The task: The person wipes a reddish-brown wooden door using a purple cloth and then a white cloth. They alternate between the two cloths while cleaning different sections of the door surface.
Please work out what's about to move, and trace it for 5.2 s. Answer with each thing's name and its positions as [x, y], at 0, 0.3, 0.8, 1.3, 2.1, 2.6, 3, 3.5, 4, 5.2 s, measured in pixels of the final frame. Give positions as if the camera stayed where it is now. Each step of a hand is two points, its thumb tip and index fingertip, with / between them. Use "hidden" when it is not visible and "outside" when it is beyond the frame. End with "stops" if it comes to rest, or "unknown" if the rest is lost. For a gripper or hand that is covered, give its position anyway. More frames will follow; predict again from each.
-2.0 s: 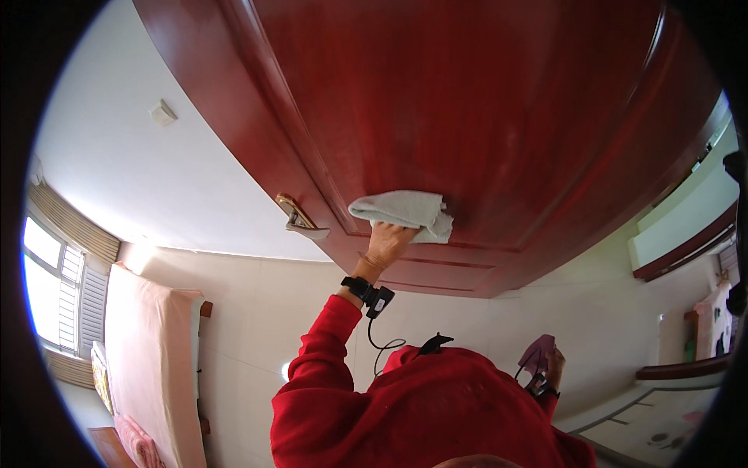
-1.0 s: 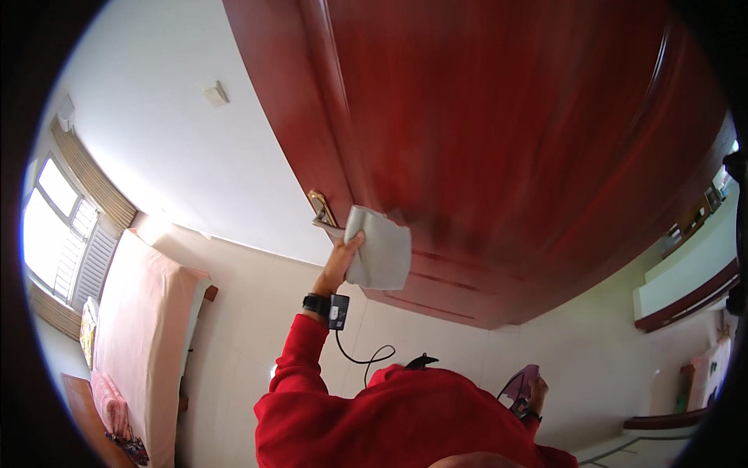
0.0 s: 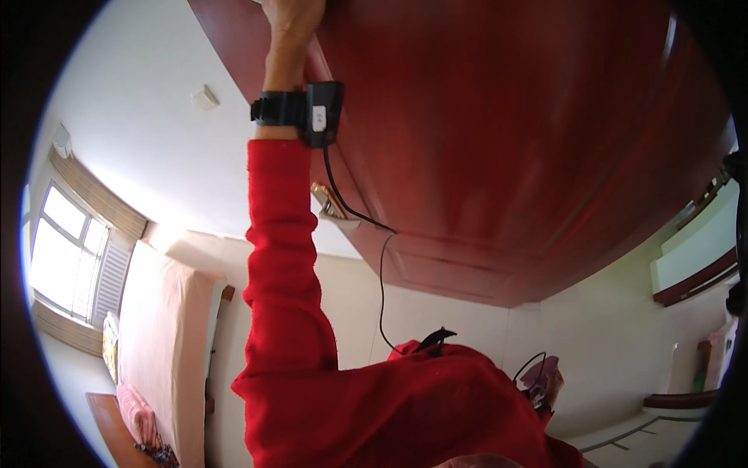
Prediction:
white cloth: [343, 121] [326, 73] [373, 200] [396, 239] [383, 233] [430, 244] [461, 251] [491, 260] [513, 264] [564, 23]
purple cloth: [540, 373] [542, 360] [548, 366] [548, 364] [540, 385] [543, 383] [543, 386] stops
left hand: outside [347, 104]/[357, 63] [383, 222]/[385, 202] [400, 247]/[399, 238] [381, 229]/[378, 224] [433, 239]/[428, 228] [464, 249]/[460, 235] [493, 255]/[490, 245] [514, 256]/[514, 254] [591, 59]/[577, 18]
right hand: [548, 374]/[548, 368] [551, 360]/[550, 354] [557, 362]/[559, 353] [557, 366]/[560, 357] [550, 389]/[552, 383] [552, 386]/[551, 382] [552, 388]/[551, 389] [550, 398]/[551, 390] [547, 400]/[547, 392] [546, 391]/[548, 384]

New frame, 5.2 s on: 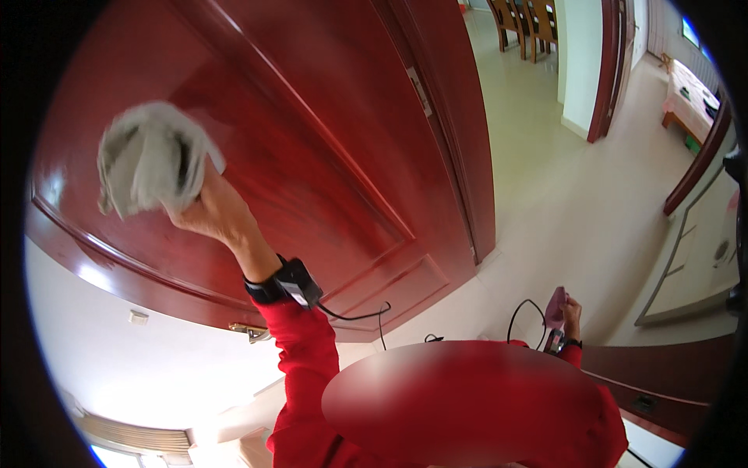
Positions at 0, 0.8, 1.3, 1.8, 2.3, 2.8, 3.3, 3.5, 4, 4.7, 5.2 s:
white cloth: [154, 158] [396, 114] [444, 187] [442, 240] [343, 168] [337, 110] [399, 204] [406, 221] [420, 288] [318, 298] [317, 309]
purple cloth: [556, 308] [545, 307] [563, 327] [574, 338] [559, 315] [561, 316] [555, 305] [558, 302] [563, 310] [555, 303] [553, 299]
left hand: [193, 138]/[161, 136] [395, 143]/[421, 109] [438, 207]/[458, 188] [449, 255]/[455, 245] [318, 188]/[311, 182] [349, 149]/[371, 108] [400, 226]/[410, 208] [408, 238]/[420, 224] [403, 277]/[401, 268] [304, 313]/[310, 297] [303, 323]/[306, 306]
right hand: [561, 305]/[558, 299] [554, 308]/[552, 298] [568, 325]/[568, 315] [581, 337]/[582, 326] [570, 315]/[567, 305] [568, 315]/[566, 308] [563, 307]/[560, 298] [566, 299]/[562, 294] [570, 307]/[566, 302] [559, 292]/[557, 288] [554, 284]/[556, 289]

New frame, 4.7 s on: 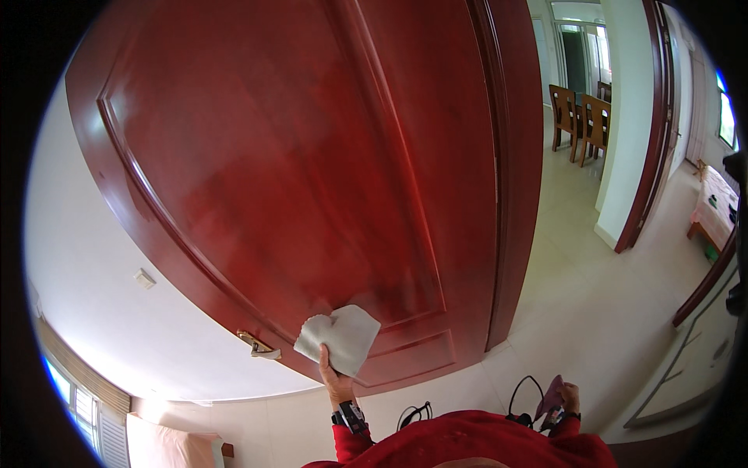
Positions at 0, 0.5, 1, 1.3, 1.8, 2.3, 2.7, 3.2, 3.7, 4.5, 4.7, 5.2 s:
white cloth: [339, 337] [335, 347] [353, 334] [400, 335] [402, 341] [434, 356] [435, 366] [421, 353] [428, 375] [440, 395] [444, 397] [435, 397]
purple cloth: [550, 399] [550, 394] [559, 360] [563, 334] [529, 339] [465, 350] [466, 360] [503, 338] [507, 330] [472, 355] [470, 355] [468, 367]
left hand: [322, 346]/[331, 335] [318, 355]/[325, 341] [333, 343]/[342, 332] [387, 340]/[384, 327] [395, 341]/[393, 333] [430, 347]/[437, 345] [432, 356]/[439, 354] [415, 368]/[418, 358] [398, 372]/[410, 364] [452, 365]/[455, 346] [450, 365]/[453, 358] [451, 366]/[455, 360]
right hand: [557, 389]/[556, 385] [555, 381]/[555, 386] [566, 363]/[563, 357] [586, 332]/[574, 325] [531, 329]/[526, 327] [459, 356]/[463, 352] [464, 359]/[462, 352] [512, 322]/[502, 324] [518, 321]/[508, 317] [482, 355]/[474, 350] [482, 356]/[475, 349] [481, 376]/[476, 361]

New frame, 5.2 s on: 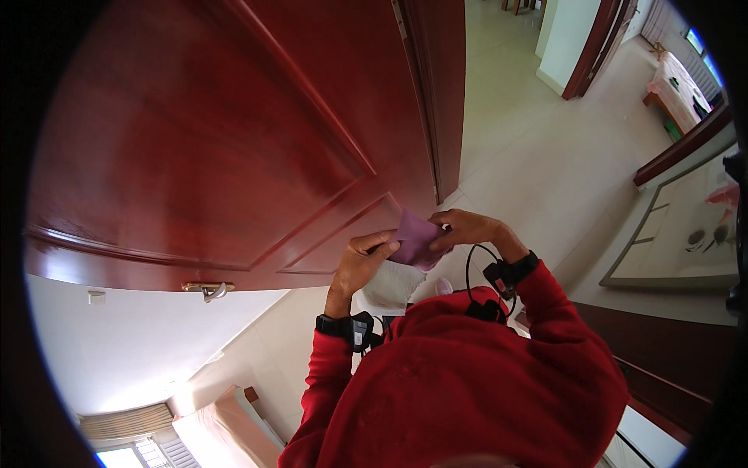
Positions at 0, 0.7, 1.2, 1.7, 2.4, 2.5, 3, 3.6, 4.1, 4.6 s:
white cloth: [388, 287] [380, 287] [378, 280] [403, 292] [389, 290] [388, 288] [391, 286] [333, 287] [321, 320] [335, 313]
purple cloth: [417, 241] [405, 242] [426, 257] [424, 248] [416, 244] [411, 247] [419, 249] [457, 185] [424, 166] [408, 127]
left hand: [396, 245]/[399, 237] [378, 239]/[381, 223] [383, 243]/[384, 221] [422, 265]/[420, 230] [407, 259]/[407, 254] [407, 260]/[408, 255] [405, 254]/[403, 251] [332, 298]/[320, 282] [325, 327]/[313, 316] [333, 318]/[323, 304]
right hand: [435, 249]/[425, 229] [430, 272]/[418, 257] [429, 260]/[434, 259] [426, 261]/[426, 266] [419, 234]/[412, 212] [420, 242]/[404, 207] [418, 257]/[409, 237] [458, 177]/[457, 172] [416, 179]/[423, 159] [411, 117]/[414, 112]

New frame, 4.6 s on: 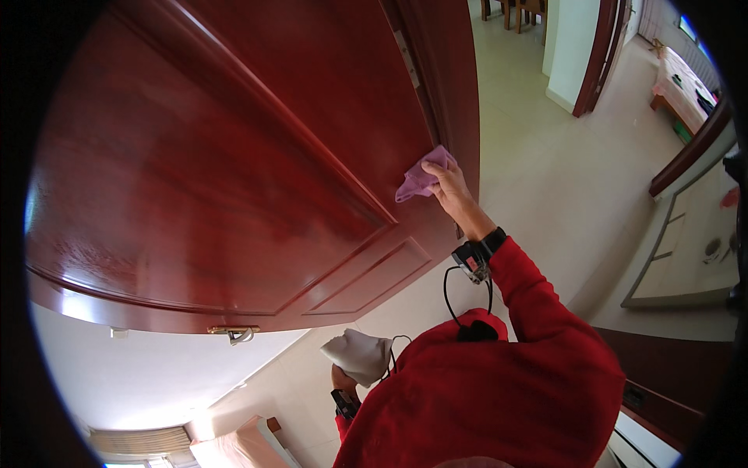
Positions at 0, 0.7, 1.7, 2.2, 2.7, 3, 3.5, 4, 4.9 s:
white cloth: [359, 355] [372, 346] [394, 352] [367, 352] [377, 339] [375, 342] [360, 370] [360, 375] [355, 390]
purple cloth: [423, 174] [413, 210] [505, 217] [494, 219] [517, 226] [549, 222] [461, 226] [406, 219] [440, 208]
left hand: [357, 359]/[347, 346] [356, 348]/[362, 336] [375, 347]/[389, 338] [346, 356]/[359, 342] [363, 343]/[366, 332] [361, 348]/[366, 337] [347, 381]/[349, 370] [343, 389]/[346, 379] [340, 403]/[344, 394]
right hand: [425, 164]/[428, 159] [418, 198]/[415, 192] [514, 208]/[513, 201] [504, 207]/[502, 203] [524, 225]/[529, 213] [544, 227]/[553, 214] [464, 230]/[464, 218] [410, 216]/[412, 207] [443, 211]/[445, 199]

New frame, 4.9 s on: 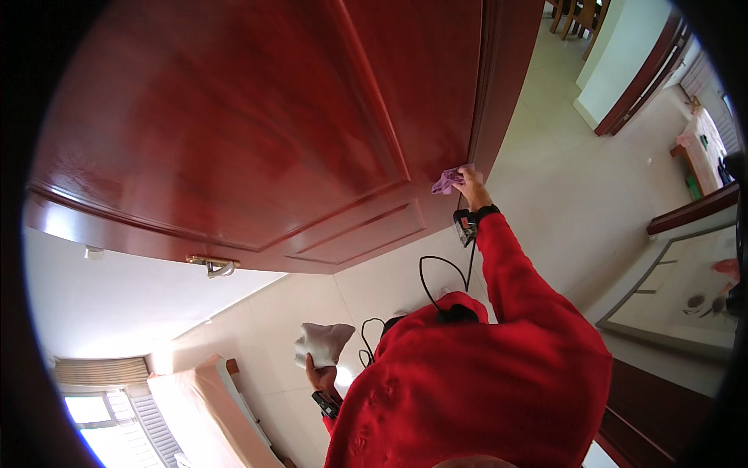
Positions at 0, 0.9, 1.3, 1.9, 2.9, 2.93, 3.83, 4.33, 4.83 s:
white cloth: [324, 344] [316, 352] [290, 334] [291, 334] [291, 354] [290, 354] [275, 352] [270, 312] [254, 292]
purple cloth: [449, 180] [421, 188] [410, 166] [388, 191] [357, 219] [348, 224] [223, 249] [386, 228] [512, 234]
left hand: [307, 355]/[311, 346] [300, 362]/[307, 352] [275, 341]/[282, 332] [276, 340]/[284, 332] [277, 363]/[283, 355] [277, 363]/[283, 355] [261, 361]/[268, 352] [252, 321]/[262, 312] [243, 304]/[244, 288]
right hand: [450, 183]/[456, 172] [417, 181]/[425, 175] [402, 165]/[409, 154] [376, 195]/[382, 187] [353, 213]/[364, 209] [344, 219]/[355, 215] [228, 249]/[238, 249] [394, 211]/[392, 212] [525, 222]/[521, 215]

